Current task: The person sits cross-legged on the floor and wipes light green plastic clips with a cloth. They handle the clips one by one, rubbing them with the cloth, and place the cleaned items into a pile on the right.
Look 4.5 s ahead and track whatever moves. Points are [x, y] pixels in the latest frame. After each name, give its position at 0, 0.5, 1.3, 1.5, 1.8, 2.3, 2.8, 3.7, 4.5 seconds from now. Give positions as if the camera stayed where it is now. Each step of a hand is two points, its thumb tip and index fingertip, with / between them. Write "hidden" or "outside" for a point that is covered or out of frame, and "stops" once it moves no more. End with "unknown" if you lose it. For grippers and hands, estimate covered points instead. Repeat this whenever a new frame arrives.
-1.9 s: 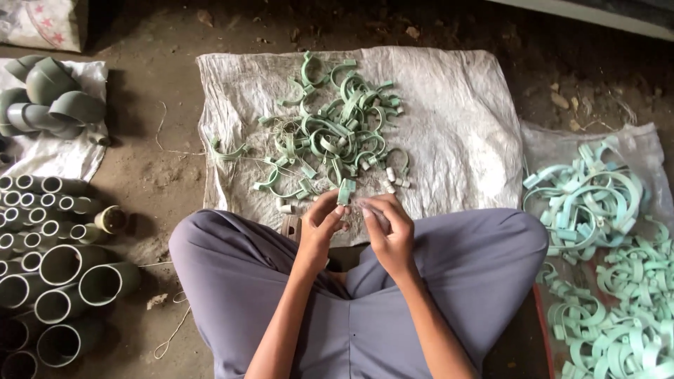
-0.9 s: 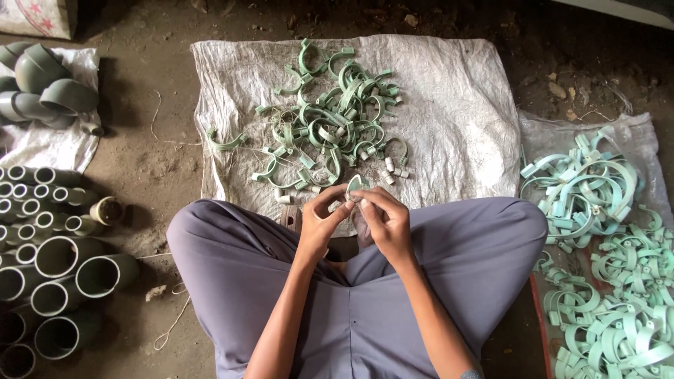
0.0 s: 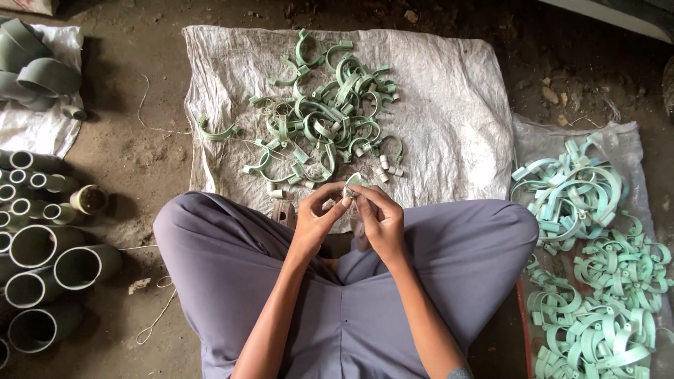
small light green plastic clip: [354, 183] [351, 189] [324, 183] [326, 179] [343, 178] [367, 186] [373, 183] [364, 182] [343, 192]
grayish pink wiping cloth: [360, 219] [352, 202] [412, 218] [402, 220] [383, 223] [391, 215] [393, 204] [390, 194] [372, 207]
left hand: [351, 197]/[351, 183] [347, 199]/[345, 195] [325, 193]/[321, 195] [322, 189]/[324, 184] [342, 199]/[331, 179] [368, 204]/[359, 181] [370, 204]/[355, 168] [354, 192]/[356, 171] [336, 195]/[340, 183]
right hand: [361, 194]/[349, 185] [347, 201]/[340, 200] [366, 207]/[366, 213] [369, 182]/[372, 181] [378, 179]/[373, 168] [385, 170]/[378, 157] [388, 176]/[382, 157] [383, 185]/[388, 170] [364, 193]/[353, 195]

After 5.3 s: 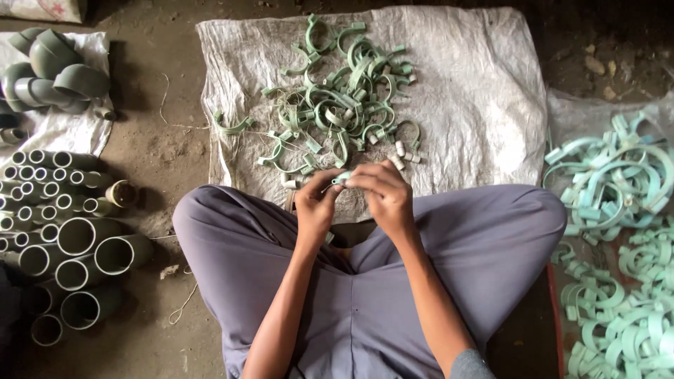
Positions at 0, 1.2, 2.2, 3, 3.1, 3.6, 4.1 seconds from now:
small light green plastic clip: [341, 178] [356, 184] [344, 177] [336, 189] [334, 188] [337, 186] [342, 189]
grayish pink wiping cloth: [366, 187] [410, 178] [366, 211] [353, 206] [355, 207] [349, 204] [364, 198]
left hand: [343, 183]/[341, 168] [352, 185]/[355, 174] [350, 179]/[346, 165] [336, 193]/[340, 186] [335, 193]/[337, 184] [339, 193]/[340, 185] [348, 196]/[345, 190]
right hand: [360, 178]/[345, 184] [397, 165]/[387, 161] [348, 184]/[355, 167] [333, 200]/[335, 192] [340, 196]/[340, 190] [337, 195]/[333, 191] [355, 190]/[350, 192]

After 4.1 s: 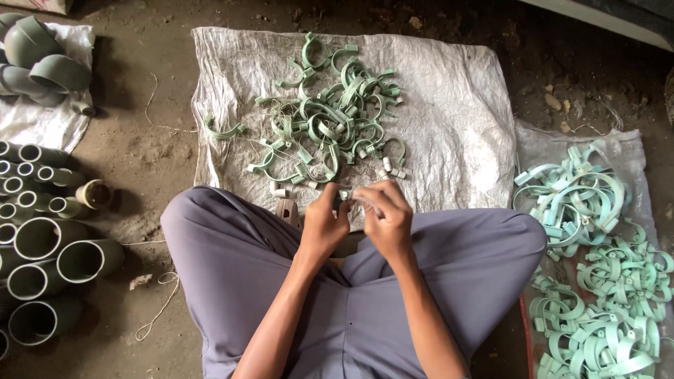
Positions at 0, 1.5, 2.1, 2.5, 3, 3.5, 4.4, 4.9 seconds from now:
small light green plastic clip: [344, 195] [357, 198] [359, 197] [359, 200] [360, 193] [383, 197] hidden hidden
grayish pink wiping cloth: [369, 203] [390, 185] [397, 185] [382, 200] [395, 225] [417, 241] [523, 303] [525, 294]
left hand: [347, 203]/[345, 196] [354, 206]/[349, 204] [362, 204]/[354, 200] [356, 205]/[355, 200] [359, 198]/[354, 198] [362, 202]/[369, 183] [358, 194]/[364, 176] [341, 191]/[349, 169]
right hand: [360, 195]/[355, 196] [390, 181]/[372, 188] [402, 181]/[387, 188] [383, 193]/[365, 196] [384, 191]/[375, 192] [397, 191]/[390, 198] [574, 292]/[556, 291] [553, 264]/[547, 267]

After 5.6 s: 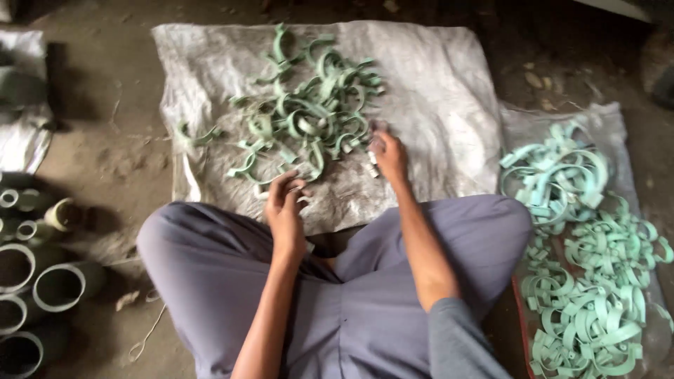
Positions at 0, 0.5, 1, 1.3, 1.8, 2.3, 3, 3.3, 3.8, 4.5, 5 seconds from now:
large light green plastic clip: [378, 127] [380, 139] [383, 132] [375, 172] [366, 186] [351, 180] [327, 164] [362, 177] [350, 176] [349, 184] [352, 179]
grayish pink wiping cloth: [378, 142] [385, 142] [398, 140] [378, 196] [387, 189] [379, 182] [381, 214] [361, 206] [352, 212] [350, 212] [354, 203]
left hand: [296, 193]/[296, 173] [303, 191]/[307, 174] [326, 198]/[334, 181] [346, 203]/[340, 177] [363, 212]/[361, 190] [354, 201]/[356, 193] [312, 188]/[315, 182] [336, 189]/[338, 190] [337, 199]/[338, 192] [341, 200]/[344, 194] [339, 203]/[341, 197]
right hand: [376, 145]/[375, 134] [374, 151]/[384, 150] [400, 147]/[400, 146] [372, 184]/[367, 181] [382, 191]/[381, 202] [395, 182]/[388, 179] [408, 181]/[396, 172] [357, 192]/[356, 186] [351, 198]/[344, 190] [355, 193]/[346, 181] [354, 195]/[344, 184]

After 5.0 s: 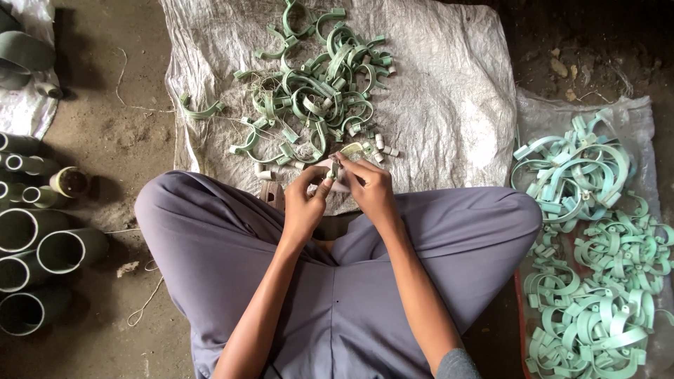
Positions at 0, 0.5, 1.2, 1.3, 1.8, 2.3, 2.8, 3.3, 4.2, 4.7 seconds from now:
large light green plastic clip: [348, 154] [344, 154] [342, 158] [335, 162] [316, 171] [314, 175] [311, 171] [323, 171] [334, 166] [325, 165]
grayish pink wiping cloth: [344, 177] [346, 177] [341, 193] [338, 195] [318, 194] [353, 181] [318, 199] [329, 211] [330, 220] [341, 205]
left hand: [328, 176]/[330, 170] [321, 171]/[324, 169] [333, 173]/[327, 162] [330, 174]/[324, 164] [308, 180]/[310, 172] [312, 178]/[312, 170] [309, 175]/[308, 165] [323, 179]/[323, 165] [320, 173]/[317, 157] [316, 165]/[314, 146]
right hand: [344, 169]/[333, 157] [337, 170]/[333, 158] [331, 178]/[332, 183] [323, 185]/[326, 190] [321, 202]/[319, 206] [367, 191]/[359, 163] [325, 187]/[321, 187] [333, 182]/[328, 185] [331, 188]/[322, 188] [341, 182]/[326, 180]

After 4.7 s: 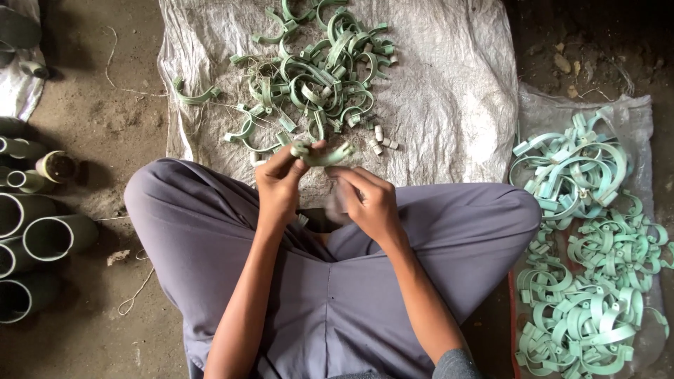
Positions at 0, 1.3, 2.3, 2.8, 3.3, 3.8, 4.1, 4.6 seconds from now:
large light green plastic clip: [324, 157] [340, 155] [339, 160] [346, 148] [341, 158] [347, 166] stops
grayish pink wiping cloth: [340, 199] [335, 179] [372, 141] [366, 158] [379, 159] [375, 175] [363, 192] [364, 181]
left hand: [315, 156]/[313, 137] [325, 166]/[325, 150] [318, 163]/[318, 142] [333, 170]/[332, 149] [336, 169]/[332, 154] [342, 177]/[340, 163] [335, 175]/[335, 163] [340, 178]/[340, 163]
right hand: [340, 175]/[325, 173] [339, 171]/[331, 173] [371, 152]/[375, 131] [368, 153]/[366, 133] [402, 153]/[407, 131] [375, 166]/[370, 154] [359, 168]/[352, 157] [366, 160]/[356, 155]

